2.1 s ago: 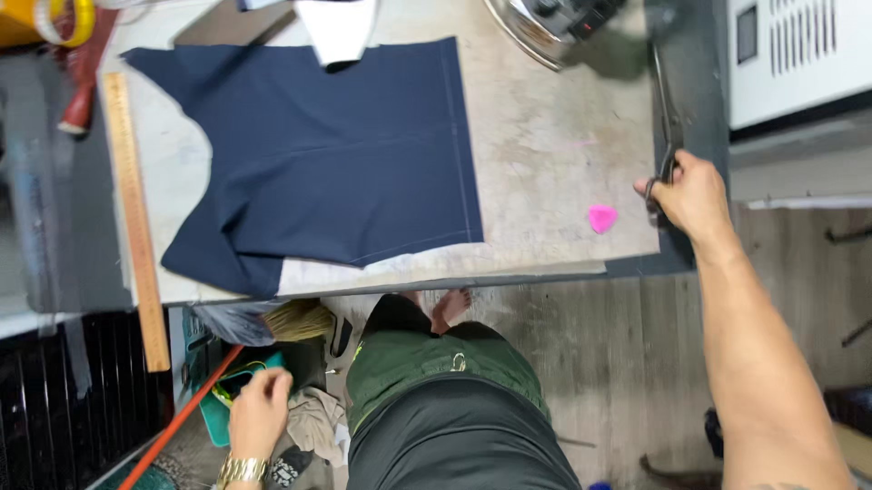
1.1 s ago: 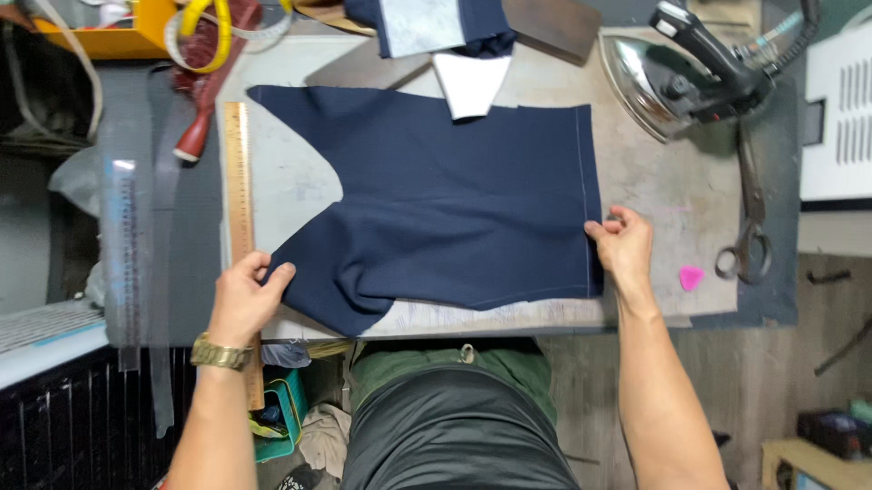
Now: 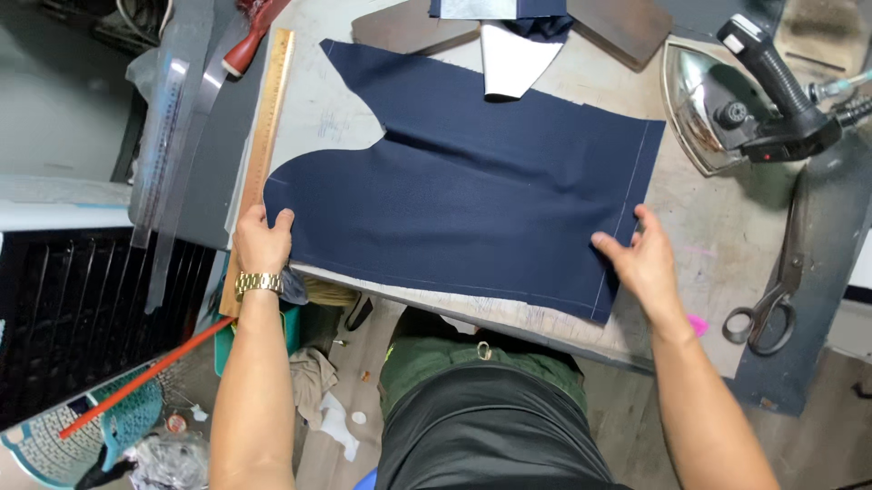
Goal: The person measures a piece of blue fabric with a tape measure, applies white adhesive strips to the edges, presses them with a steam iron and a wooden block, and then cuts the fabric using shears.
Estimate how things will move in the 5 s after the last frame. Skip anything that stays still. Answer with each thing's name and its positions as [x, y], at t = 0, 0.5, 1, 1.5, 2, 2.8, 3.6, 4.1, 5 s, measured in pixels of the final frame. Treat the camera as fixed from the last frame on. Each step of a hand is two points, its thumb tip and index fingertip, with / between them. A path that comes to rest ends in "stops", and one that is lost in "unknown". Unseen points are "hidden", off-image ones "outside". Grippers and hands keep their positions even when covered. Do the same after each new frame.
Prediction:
yellow and white tape measure: outside outside outside outside outside [332, 246] [495, 394] [498, 333] [324, 302]
left hand: [286, 214]/[269, 215] [286, 228]/[261, 202] [345, 212]/[333, 178] [217, 126]/[214, 114] outside [362, 322]/[423, 282] [508, 428]/[506, 445] [481, 416]/[472, 424] [304, 269]/[312, 263]
right hand: [592, 237]/[638, 211] [601, 272]/[612, 254] [550, 248]/[580, 228] [540, 238]/[569, 220] [468, 216]/[482, 204] [390, 359]/[377, 325] [498, 396]/[487, 354] [497, 357]/[506, 304] [319, 294]/[317, 292]

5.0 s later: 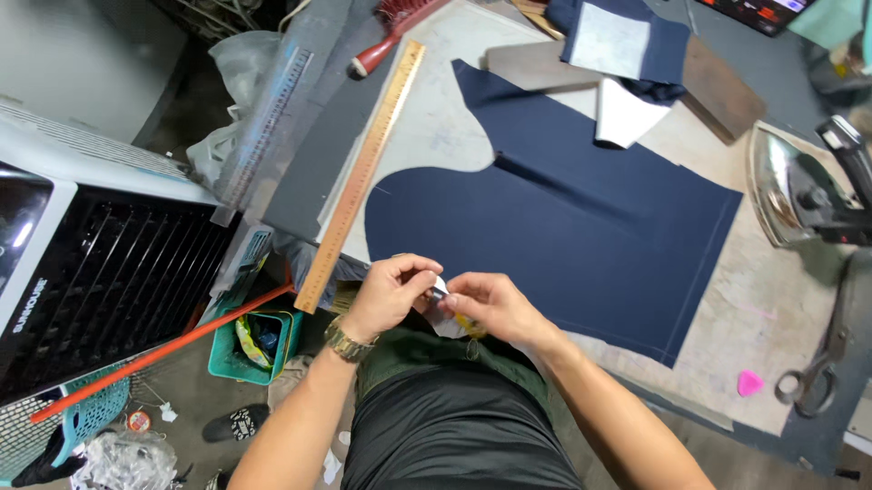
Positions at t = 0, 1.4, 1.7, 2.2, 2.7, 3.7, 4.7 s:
yellow and white tape measure: [450, 306] [398, 199] [398, 196] [506, 228] [595, 266] [601, 276] [583, 275]
left hand: [433, 271]/[438, 265] [378, 212]/[369, 187] [377, 210]/[372, 189] [395, 214]/[392, 196] [392, 219]/[393, 199] [391, 222]/[389, 204] [369, 216]/[364, 200]
right hand: [448, 298]/[441, 295] [402, 205]/[409, 225] [402, 202]/[412, 224] [584, 280]/[583, 295] [719, 324]/[729, 342] [717, 332]/[727, 346] [719, 332]/[731, 348]

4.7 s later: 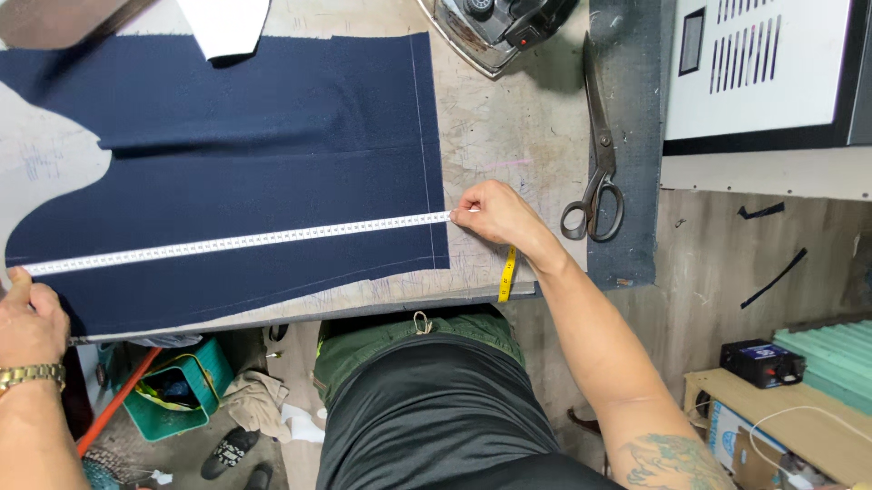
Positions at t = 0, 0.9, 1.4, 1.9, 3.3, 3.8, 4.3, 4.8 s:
yellow and white tape measure: [259, 241] [257, 242] [253, 239] [254, 240] [251, 245] [386, 233] [309, 229] outside
right hand: [451, 216]/[467, 228] [450, 217]/[463, 228] [451, 214]/[464, 226] [452, 217]/[466, 228] [449, 223]/[458, 238] [484, 224]/[481, 222] [513, 249]/[542, 233] outside

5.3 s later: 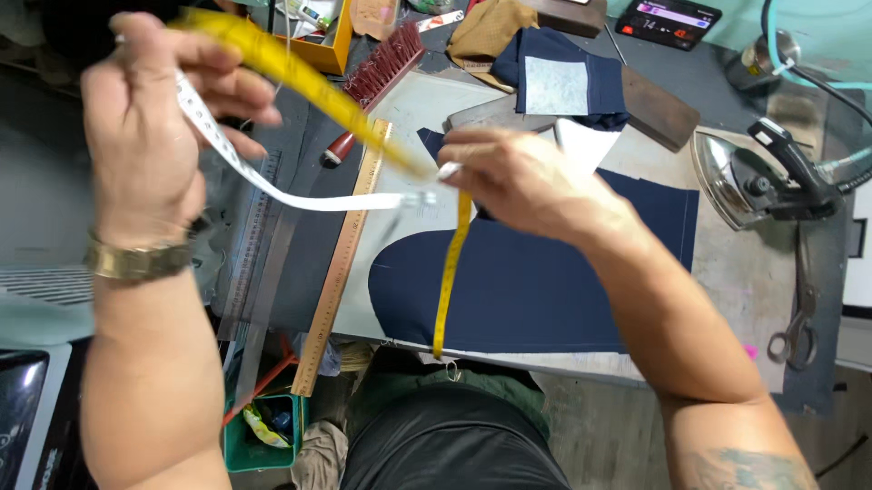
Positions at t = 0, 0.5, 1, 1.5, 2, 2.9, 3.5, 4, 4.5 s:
yellow and white tape measure: [313, 102] [490, 153] [260, 191] [348, 118] [382, 176] [386, 153] [385, 163] [375, 175] [375, 175]
left hand: [121, 30]/[226, 58] [477, 217]/[519, 150] [205, 89]/[228, 87] [362, 107]/[379, 111] [369, 142]/[376, 113] [365, 118]/[355, 101] [386, 151]/[369, 120] [365, 171]/[372, 161] [288, 208]/[284, 196]
right hand: [445, 191]/[443, 186] [478, 172]/[464, 167] [417, 227]/[415, 202] [421, 32]/[420, 28] outside outside [364, 10]/[367, 11] [376, 17]/[378, 11] outside

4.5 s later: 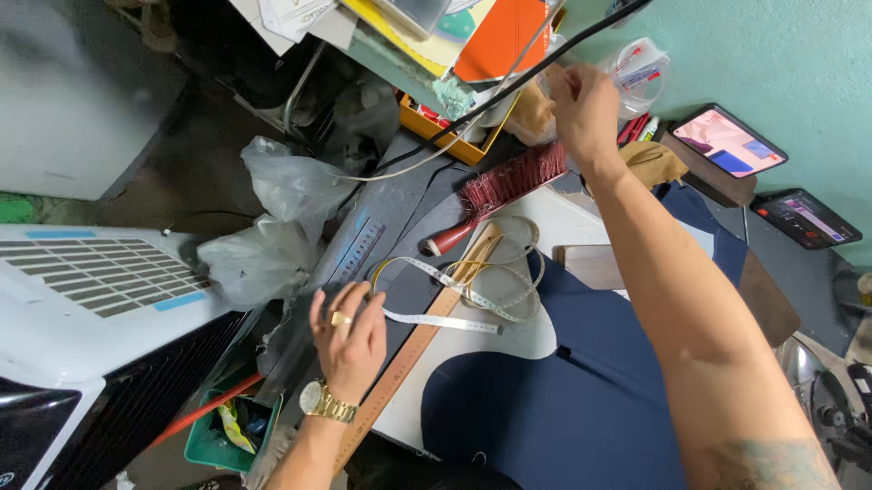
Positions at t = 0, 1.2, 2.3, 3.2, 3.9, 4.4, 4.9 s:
small pale pink chalk piece: hidden [322, 402] [340, 395] hidden [385, 365] [562, 260] [571, 210]
left hand: [387, 309]/[389, 300] [312, 411]/[309, 405] [315, 410]/[314, 403] [315, 409]/[313, 399] [299, 408]/[286, 395] [299, 392]/[297, 374] [361, 357]/[360, 342]
right hand: [559, 78]/[556, 92] [331, 385]/[324, 376] [347, 379]/[346, 373] [359, 350]/[363, 343] [393, 354]/[394, 348] [536, 250]/[538, 241] [606, 117]/[598, 115]

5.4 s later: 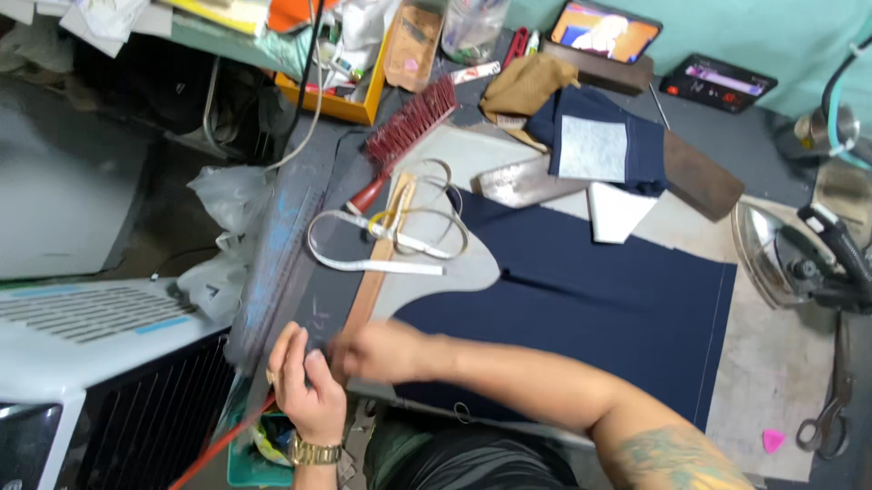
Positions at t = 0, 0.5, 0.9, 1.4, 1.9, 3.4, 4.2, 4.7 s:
navy blue fabric piece: [572, 313] [572, 313] [572, 313] [572, 313] [572, 313] [572, 313] [582, 346] [642, 329]
left hand: [315, 356]/[307, 337] outside/[334, 473] [346, 367]/[343, 347] [527, 478]/[548, 439] outside/[564, 483] [686, 418]/[701, 409] [555, 261]/[552, 241] [432, 402]/[478, 330]
right hand: [349, 347]/[343, 345] [362, 459]/[351, 471] [551, 479]/[540, 459] outside/[551, 469] [577, 450]/[523, 429] outside [741, 307]/[738, 301] outside

